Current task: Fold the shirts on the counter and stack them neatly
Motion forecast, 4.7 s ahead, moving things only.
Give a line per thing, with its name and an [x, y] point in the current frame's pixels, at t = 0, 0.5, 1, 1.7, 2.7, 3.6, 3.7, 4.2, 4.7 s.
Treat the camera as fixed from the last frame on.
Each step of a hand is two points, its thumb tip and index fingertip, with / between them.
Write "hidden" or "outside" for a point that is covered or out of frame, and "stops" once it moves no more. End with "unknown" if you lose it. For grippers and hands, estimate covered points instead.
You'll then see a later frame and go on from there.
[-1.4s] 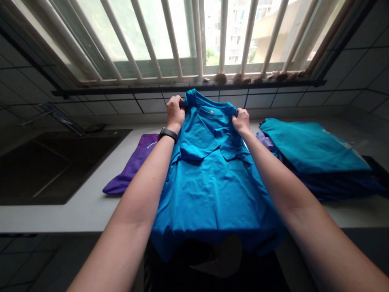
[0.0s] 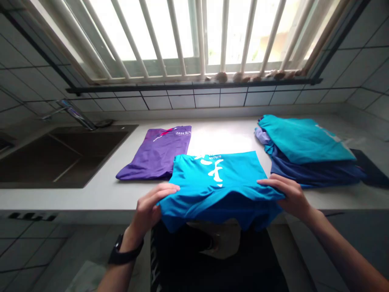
bright blue T-shirt with white lettering: [219, 187] [221, 202] [220, 193] [220, 172] [222, 177] stops
left hand: [168, 198]/[178, 194] [169, 236]/[180, 233] [187, 171]/[185, 168] [190, 144]/[190, 136] [173, 197]/[186, 198] [200, 207]/[208, 189] [205, 209]/[210, 188] [201, 213]/[208, 187] [207, 214]/[207, 186]
right hand: [268, 187]/[256, 184] [280, 236]/[268, 231] [249, 166]/[250, 163] [247, 138]/[250, 130] [271, 192]/[263, 194] [250, 202]/[240, 185] [247, 202]/[239, 185] [248, 190]/[252, 171] [252, 197]/[249, 177]

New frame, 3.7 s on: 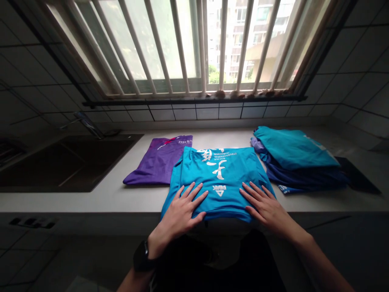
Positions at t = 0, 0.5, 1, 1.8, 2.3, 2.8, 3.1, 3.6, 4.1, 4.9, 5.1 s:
right hand: [245, 206]/[236, 190] [245, 194]/[249, 177] [249, 201]/[246, 182] [244, 211]/[245, 183] [244, 211]/[245, 182] [244, 211]/[246, 182] [247, 205]/[245, 184] [208, 165]/[206, 158] [195, 155]/[198, 155] [233, 143]/[235, 147] [233, 159]/[240, 158]

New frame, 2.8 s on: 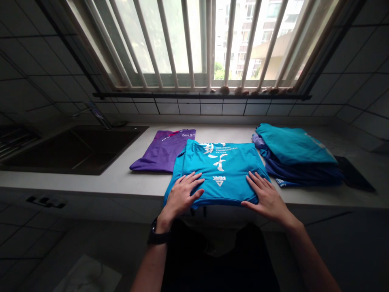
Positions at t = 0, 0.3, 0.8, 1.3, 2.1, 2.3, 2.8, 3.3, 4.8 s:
bright blue T-shirt with white lettering: [219, 173] [219, 174] [217, 177] [216, 175] [223, 170] [223, 171] [220, 173] [221, 167] [222, 161]
left hand: [205, 192]/[206, 181] [182, 190]/[181, 190] [190, 201]/[190, 209] [188, 192]/[183, 193] [198, 148]/[194, 144] [192, 144]/[194, 141] [199, 144]/[197, 137] [194, 145]/[186, 134] [208, 154]/[206, 151]
right hand: [242, 201]/[244, 175] [244, 197]/[244, 177] [209, 157]/[208, 151] [198, 148]/[200, 149] [234, 139]/[237, 143] [234, 154]/[241, 153] [235, 141]/[238, 143] [237, 140]/[235, 134] [235, 158]/[230, 149]

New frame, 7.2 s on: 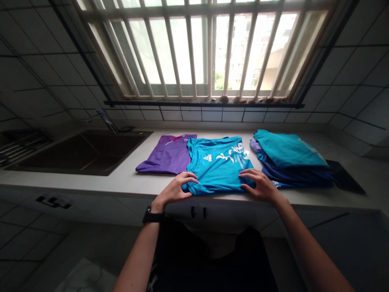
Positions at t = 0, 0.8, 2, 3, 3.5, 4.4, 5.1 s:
bright blue T-shirt with white lettering: [219, 165] [219, 179] [217, 169] [216, 174] [171, 150] stops
left hand: [190, 192]/[198, 186] [180, 192]/[184, 187] [203, 170]/[199, 162] [192, 169]/[186, 161] [151, 158]/[140, 155] [154, 164]/[148, 163] [181, 164]/[181, 158]
right hand: [241, 184]/[238, 178] [263, 198]/[250, 186] [231, 169]/[244, 160] [229, 160]/[229, 159] [188, 126]/[184, 116] [191, 135]/[191, 127] [205, 160]/[199, 159]

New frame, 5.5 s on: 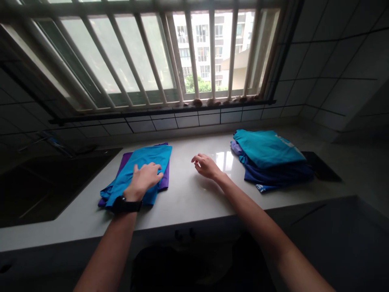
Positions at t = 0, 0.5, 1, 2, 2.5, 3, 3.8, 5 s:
turquoise shirt with white patches: [269, 148] [269, 148] [269, 148] [271, 146] [245, 135] [206, 169] [207, 173] [207, 166]
left hand: [164, 173]/[163, 171] [189, 167]/[193, 164] [189, 169]/[192, 169] [188, 168]/[192, 165] [189, 168]/[192, 165] [191, 165]/[188, 152] [187, 161]/[188, 157] [165, 153]/[171, 156]
right hand: [196, 163]/[191, 164] [198, 163]/[194, 164] [193, 169]/[188, 169] [244, 147]/[250, 139] [237, 112]/[237, 114] [201, 156]/[206, 158] [204, 157]/[202, 158] unknown

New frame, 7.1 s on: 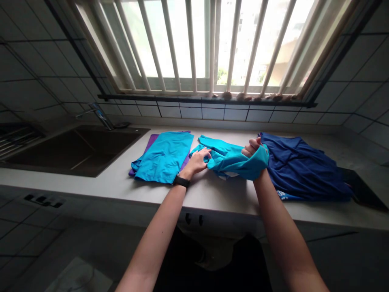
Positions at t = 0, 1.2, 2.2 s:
turquoise shirt with white patches: [231, 161] [237, 154] [219, 170]
left hand: [209, 162]/[211, 160] [210, 156]/[211, 155] [201, 161]/[201, 155]
right hand: [254, 131]/[255, 146] [244, 133]/[235, 139] [221, 152]/[219, 139]

